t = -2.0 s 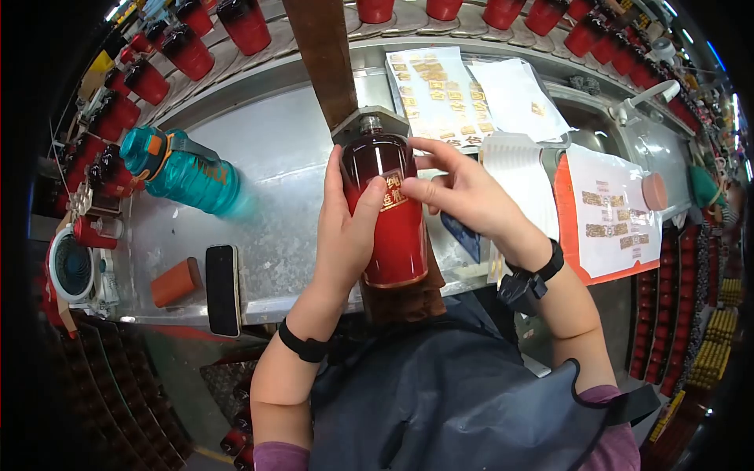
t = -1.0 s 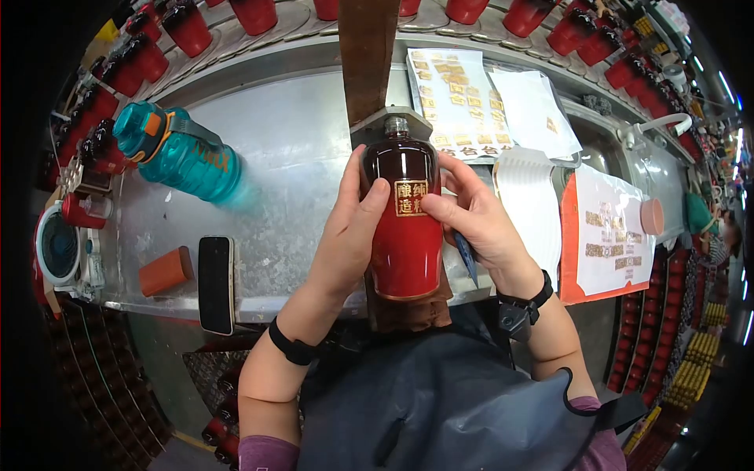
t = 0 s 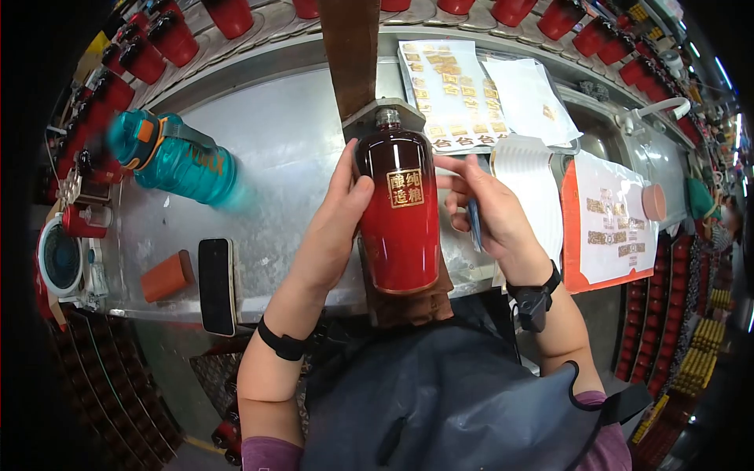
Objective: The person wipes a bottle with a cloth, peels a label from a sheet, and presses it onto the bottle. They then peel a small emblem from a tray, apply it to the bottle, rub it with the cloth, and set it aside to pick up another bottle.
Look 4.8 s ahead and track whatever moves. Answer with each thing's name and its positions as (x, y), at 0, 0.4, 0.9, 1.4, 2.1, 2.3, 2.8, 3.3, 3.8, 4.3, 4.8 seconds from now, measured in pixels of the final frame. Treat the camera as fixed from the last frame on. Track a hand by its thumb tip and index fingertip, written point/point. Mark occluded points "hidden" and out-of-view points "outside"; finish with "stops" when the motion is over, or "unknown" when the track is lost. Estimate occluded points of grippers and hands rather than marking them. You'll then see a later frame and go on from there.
blue wiping squeegee: (475, 223) (459, 226) (442, 244) (444, 242) (456, 237) (456, 238) (456, 237) (449, 191) (414, 286) (415, 193) (453, 103)
left hand: (359, 176)/(363, 145) (397, 192)/(360, 143) stops
right hand: (470, 155)/(434, 162) (460, 226)/(455, 192) (438, 244)/(445, 217) (439, 242)/(445, 218) (416, 190)/(428, 160) (417, 191)/(428, 161) (418, 191)/(427, 161) (445, 189)/(436, 148) (429, 269)/(412, 258) (409, 213)/(401, 188) (432, 156)/(418, 135)

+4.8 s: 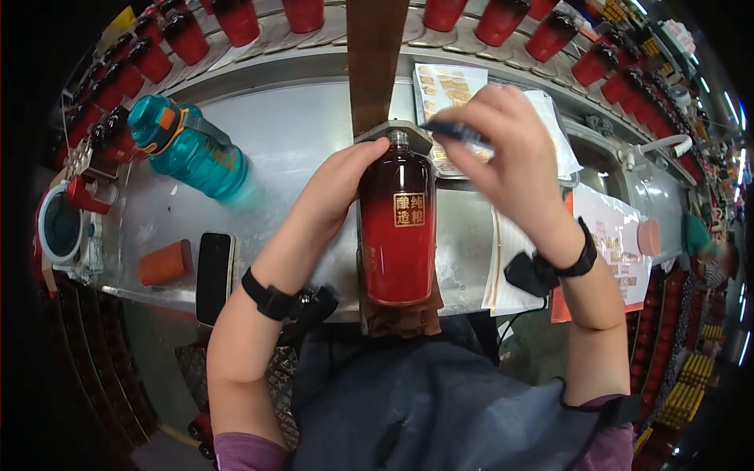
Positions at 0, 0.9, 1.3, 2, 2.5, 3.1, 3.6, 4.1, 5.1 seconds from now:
red bottle with square gold label: (398, 226) (344, 432) outside (285, 419) (295, 469) hidden hidden hidden hidden
blue wiping squeegee: (457, 132) (626, 245) (635, 242) (640, 287) (690, 203) (634, 94) (586, 41) (688, 159) (598, 274)
plain red and black bottle: hidden hidden hidden hidden hidden hidden (567, 40) (662, 135) (571, 277)
left hand: (378, 139)/(400, 148) (273, 443)/(286, 419) outside (280, 426)/(271, 427) (197, 439)/(180, 434) (191, 412)/(168, 391) (217, 405)/(190, 384) (335, 446)/(299, 410) (568, 263)/(541, 219)
right hand: (434, 179)/(422, 158) (627, 251)/(629, 230) (648, 250)/(647, 221) (644, 291)/(644, 278) (701, 191)/(694, 166) (619, 29)/(608, 27) (579, 11)/(589, 13) (685, 117)/(687, 115) (587, 253)/(559, 212)

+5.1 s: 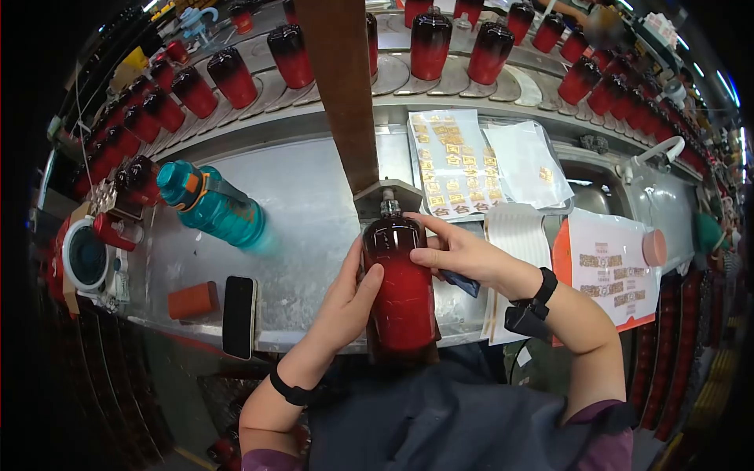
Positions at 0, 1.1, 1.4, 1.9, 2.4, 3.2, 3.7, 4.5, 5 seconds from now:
blue wiping squeegee: (461, 281) hidden hidden hidden hidden hidden (506, 92) (466, 272) (509, 165)
plain red and black bottle: (399, 283) (499, 293) (598, 252) (582, 217) (610, 218) (445, 39) (484, 53) (484, 53) hidden
red and black bottle: (232, 78) (232, 78) (289, 57) (356, 43) (386, 40) (262, 183) (404, 294) (386, 279) (374, 272)
left hand: (381, 267)/(369, 231) (286, 43)/(265, 37) (332, 19)/(294, 14) (363, 32)/(333, 18) (395, 43)/(355, 22) (232, 198)/(205, 138) (382, 269)/(392, 247) (354, 239)/(374, 219) (374, 273)/(344, 222)
right hand: (409, 256)/(402, 222) (512, 290)/(479, 228) (627, 260)/(589, 203) (614, 227)/(584, 180) (635, 234)/(613, 172) (431, 38)/(467, 15) (479, 61)/(485, 64) (425, 224)/(424, 220) (482, 149)/(479, 139)

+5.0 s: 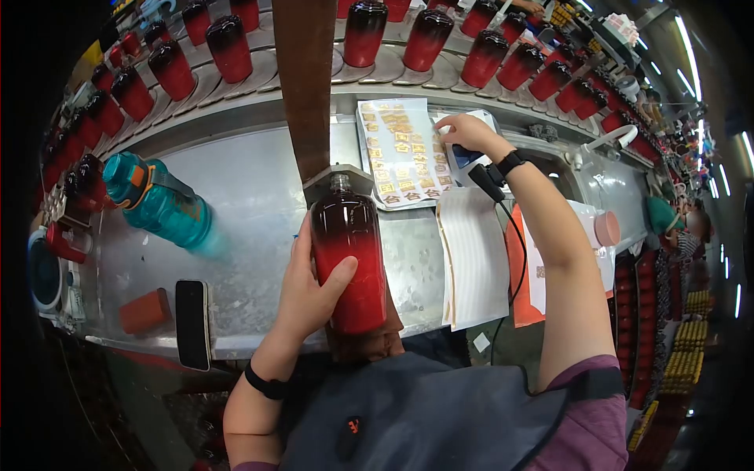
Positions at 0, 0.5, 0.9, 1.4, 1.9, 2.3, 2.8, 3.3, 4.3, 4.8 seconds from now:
blue wiping squeegee: (467, 154) (469, 163) (411, 275) (387, 246) (380, 242) (380, 241) (382, 242) (386, 244) stops
gold emblem and character decal: hidden (423, 141) (348, 289) (342, 234) (340, 231) (334, 228) (342, 229) stops
left hand: (349, 261)/(312, 210) (342, 252)/(305, 209) (317, 231)/(320, 200) (351, 256)/(299, 205) (348, 257)/(300, 203) unknown
right hand: (441, 139)/(436, 130) (432, 144)/(436, 139) (361, 262)/(354, 256) (344, 220)/(344, 212) (339, 214)/(342, 208) (338, 213)/(341, 207) (341, 216)/(344, 206) (346, 218)/(348, 208) (349, 207)/(351, 185) (354, 203)/(350, 178)

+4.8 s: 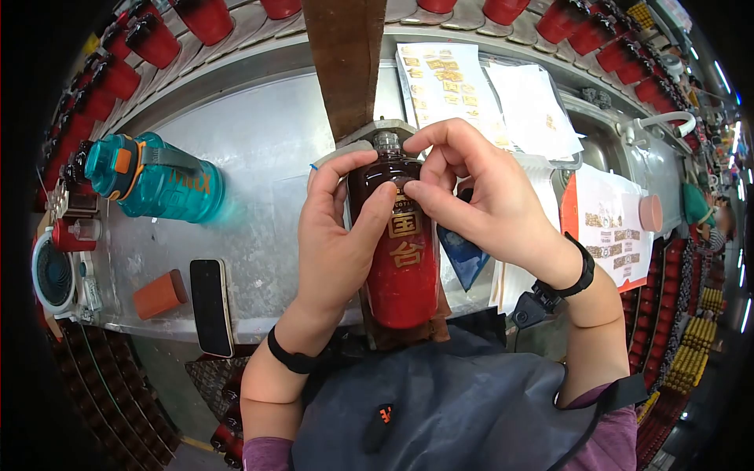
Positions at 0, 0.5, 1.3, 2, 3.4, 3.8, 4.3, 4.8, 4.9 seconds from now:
blue wiping squeegee: (464, 256) (464, 254) (470, 245) (465, 243) (466, 247) (471, 260) (466, 271) (463, 297) (463, 298)
left hand: (389, 190)/(373, 158) (391, 190)/(375, 159) (391, 188)/(375, 156) (390, 189)/(374, 154) (388, 195)/(372, 157) (379, 215)/(353, 166) (381, 222)/(347, 169) (407, 253)/(349, 180) (406, 252)/(350, 180)
right hand: (418, 191)/(413, 154) (419, 190)/(417, 149) (417, 191)/(417, 139) (408, 192)/(414, 140) (411, 194)/(408, 156) (436, 200)/(426, 172) (427, 217)/(424, 171) (416, 257)/(422, 188) (416, 257)/(420, 187)

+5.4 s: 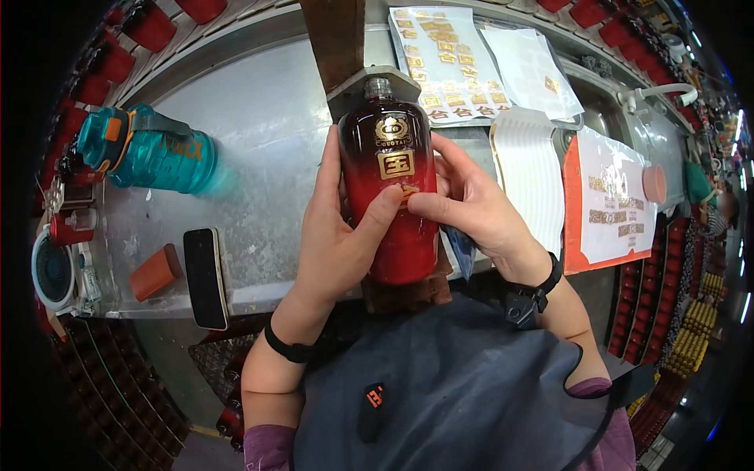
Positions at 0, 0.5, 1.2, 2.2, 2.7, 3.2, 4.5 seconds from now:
blue wiping squeegee: (459, 250) (454, 249) (462, 248) (461, 248) (459, 248) (465, 235) (460, 249)
left hand: (395, 190)/(337, 127) (394, 185)/(339, 126) (366, 177)/(333, 127) unknown
right hand: (407, 200)/(413, 136) (402, 200)/(413, 133) (409, 195)/(414, 134) (409, 190)/(412, 133) (410, 185)/(410, 135) (424, 171)/(415, 138) (408, 195)/(411, 133)

